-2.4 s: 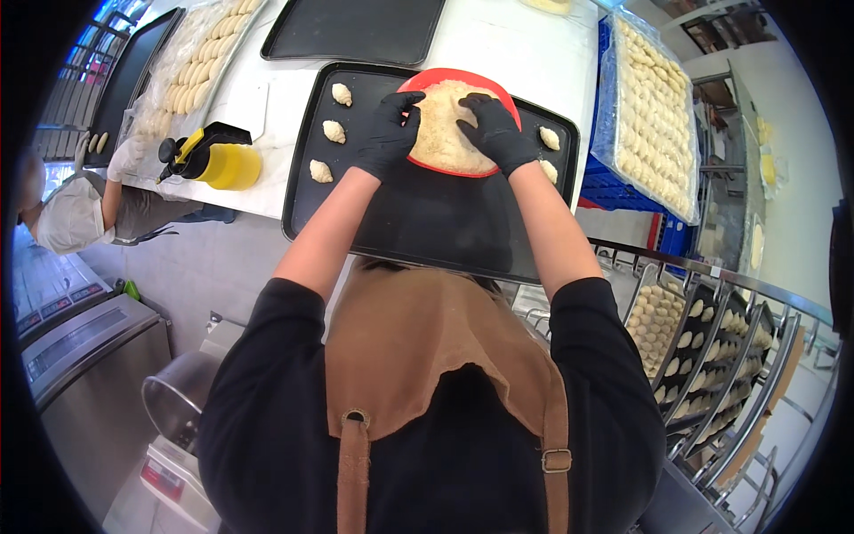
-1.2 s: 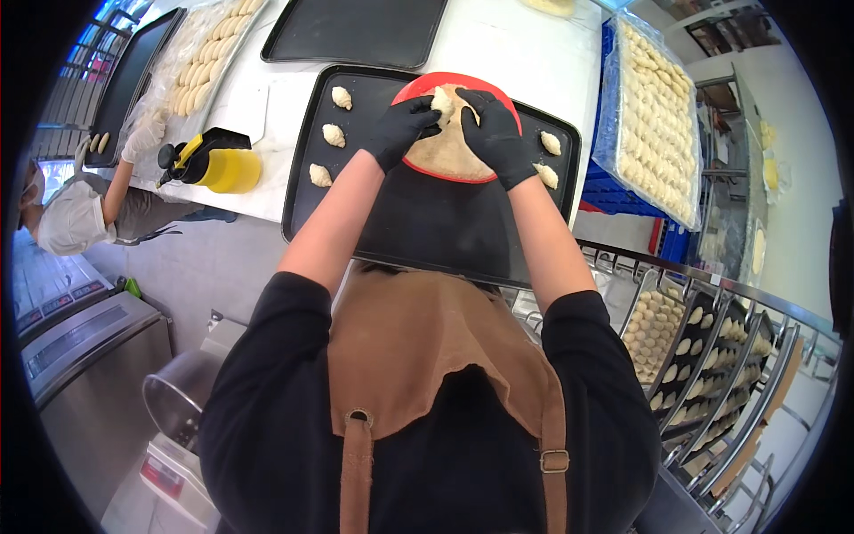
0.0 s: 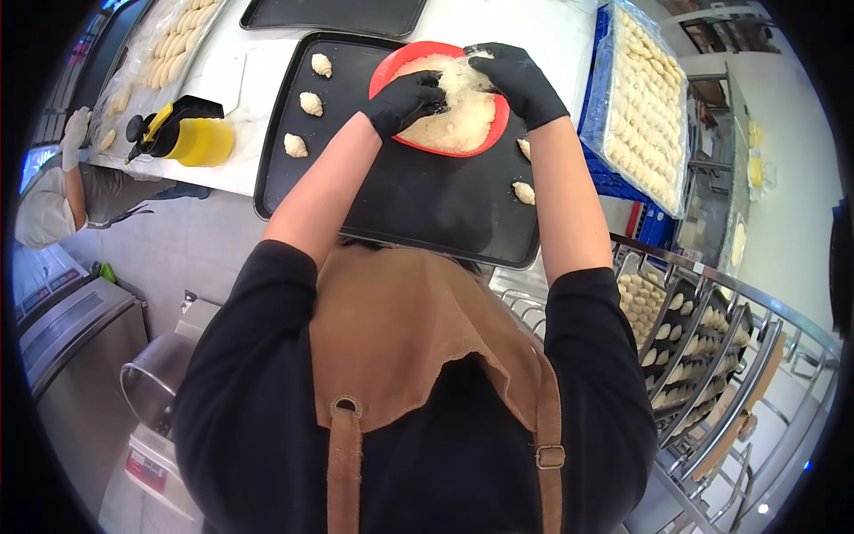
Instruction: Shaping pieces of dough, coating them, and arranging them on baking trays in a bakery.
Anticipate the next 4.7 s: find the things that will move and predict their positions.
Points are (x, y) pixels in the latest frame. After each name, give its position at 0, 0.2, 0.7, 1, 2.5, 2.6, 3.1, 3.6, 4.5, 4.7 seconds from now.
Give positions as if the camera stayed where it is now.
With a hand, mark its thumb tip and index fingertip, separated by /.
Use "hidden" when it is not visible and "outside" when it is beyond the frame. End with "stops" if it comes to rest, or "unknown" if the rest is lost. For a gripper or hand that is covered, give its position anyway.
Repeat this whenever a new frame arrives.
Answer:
small rolled dough piece: (452, 87) (454, 87) (453, 84) (465, 86) (465, 95) (473, 93) (483, 106) (480, 95) (507, 230) (509, 232)
left hand: (438, 94)/(448, 84) (439, 96)/(449, 84) (440, 93)/(453, 81) (443, 93)/(455, 68) (426, 110)/(438, 83) (422, 109)/(438, 83) (449, 99)/(474, 80) (446, 107)/(467, 79) (434, 104)/(435, 91) (430, 103)/(432, 92)
right hand: (475, 63)/(470, 55) (478, 64)/(473, 55) (451, 98)/(466, 78) (458, 96)/(474, 84) (465, 109)/(472, 86) (471, 107)/(479, 86) (482, 119)/(489, 100) (475, 107)/(483, 94) (506, 242)/(515, 222) (504, 241)/(517, 223)

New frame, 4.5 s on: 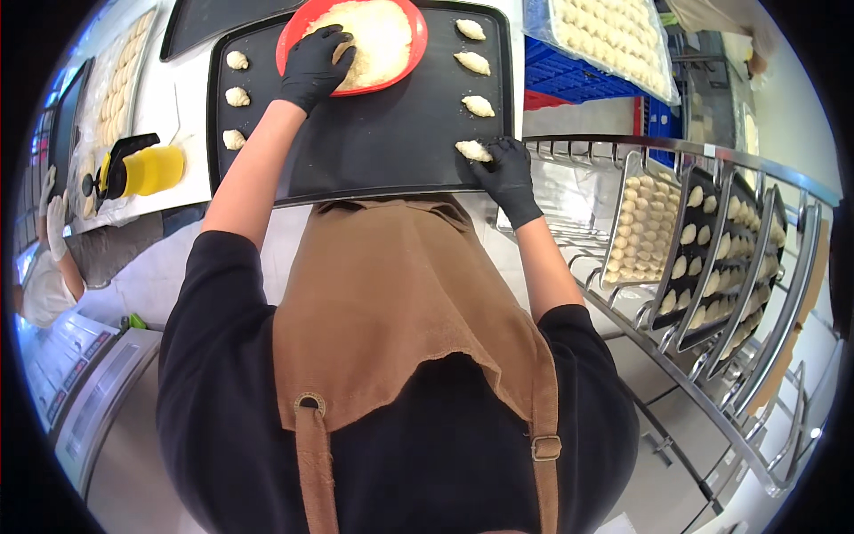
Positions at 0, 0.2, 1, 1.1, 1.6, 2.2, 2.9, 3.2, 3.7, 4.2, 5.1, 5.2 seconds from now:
small rolled dough piece: hidden hidden hidden hidden (628, 186) (528, 124) (420, 68) (369, 51) (366, 46) (354, 42) (257, 162) (245, 184)
left hand: (350, 49)/(347, 37) (346, 50)/(345, 40) (369, 56)/(380, 25) (354, 58)/(364, 34) (348, 36)/(345, 16) (369, 52)/(372, 30) (316, 23)/(322, 11) (315, 22)/(321, 12) (327, 47)/(335, 17) (348, 56)/(354, 34) (199, 151)/(202, 134) (204, 171)/(205, 156)
right hand: (476, 164)/(481, 141) (474, 164)/(483, 141) (591, 147)/(592, 142) (617, 177)/(620, 173) (624, 187)/(629, 180) (529, 149)/(531, 117) (351, 61)/(349, 40) (364, 64)/(360, 48) (376, 40)/(372, 37) (372, 29)/(368, 24) (261, 168)/(264, 157) (247, 187)/(255, 177)

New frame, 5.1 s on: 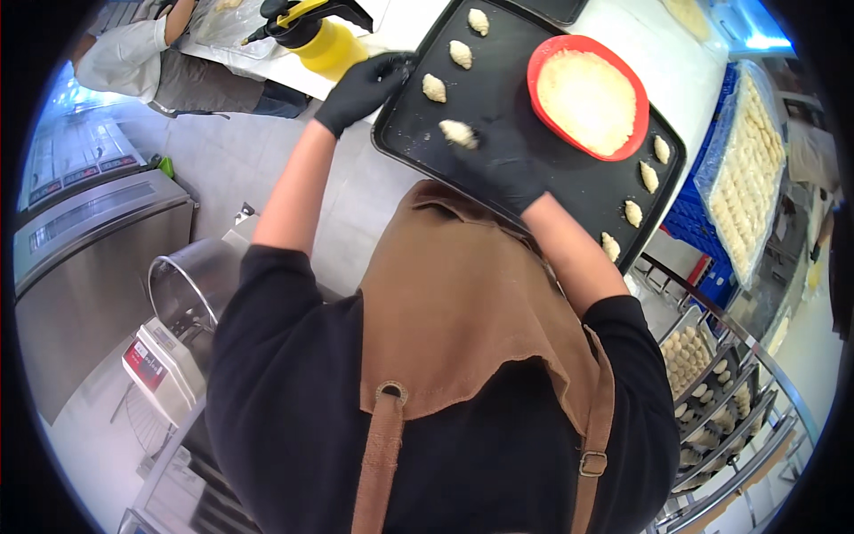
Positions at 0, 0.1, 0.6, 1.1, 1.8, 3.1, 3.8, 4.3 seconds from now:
red bowl of crumb coating: (587, 97) (587, 97) (587, 97) (587, 91) (620, 180) (615, 337) (609, 316) (477, 111)
black baking tray: (527, 133) (527, 133) (538, 130) (541, 136) (532, 128) (595, 143) (625, 103) (624, 111)
small rolled dough piece: (458, 132) (425, 139) (643, 234) stops
left hand: (402, 75)/(410, 60) (385, 94)/(392, 81) (380, 122)/(386, 101) (373, 102)/(373, 83) (386, 85)/(390, 97) (524, 262)/(531, 262) (588, 205)/(587, 213) (347, 116)/(361, 111)
right hand: (456, 140)/(459, 130) (422, 143)/(430, 138) (426, 147)/(443, 142) (604, 148)/(589, 142) (632, 247)/(634, 224) (612, 376)/(611, 362) (610, 361)/(610, 343) (530, 155)/(525, 145)

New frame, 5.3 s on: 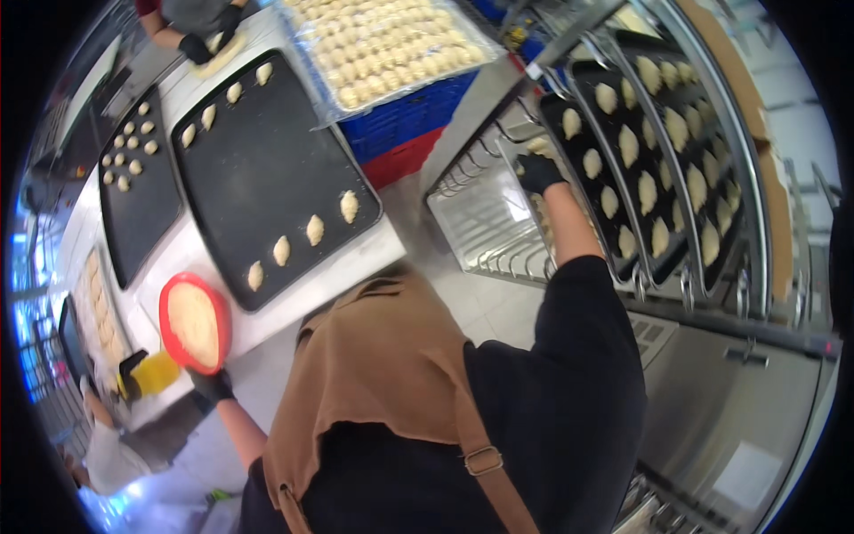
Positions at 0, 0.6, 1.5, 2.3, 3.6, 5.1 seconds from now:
red bowl of crumb coating: (195, 323) (203, 318) (211, 302) (194, 315) stops
small rolled dough piece: hidden (521, 163) hidden (199, 311) (187, 328) (233, 242)
left hand: (192, 361)/(196, 351) (195, 366)/(207, 365) (201, 346)/(214, 354) (192, 335)/(169, 328) (197, 328)/(186, 320) (243, 258)/(230, 242)
right hand: (525, 174)/(523, 162) (494, 184)/(486, 183) (209, 330)/(191, 314) (193, 302)/(201, 301) (197, 315)/(183, 303) (283, 222)/(281, 218)

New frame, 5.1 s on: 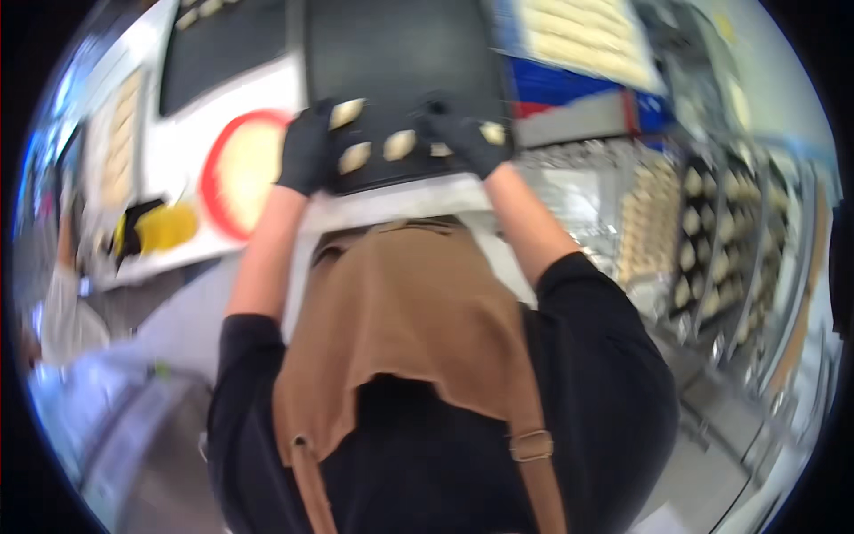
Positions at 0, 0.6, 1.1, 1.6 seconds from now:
small rolled dough piece: hidden hidden (641, 188) (369, 130)
left hand: (345, 134)/(336, 111) (334, 113)/(333, 101) (260, 149)/(237, 138) (287, 175)/(274, 138)
right hand: (417, 117)/(413, 112) (617, 198)/(619, 182) (625, 194)/(626, 186) (383, 146)/(366, 129)

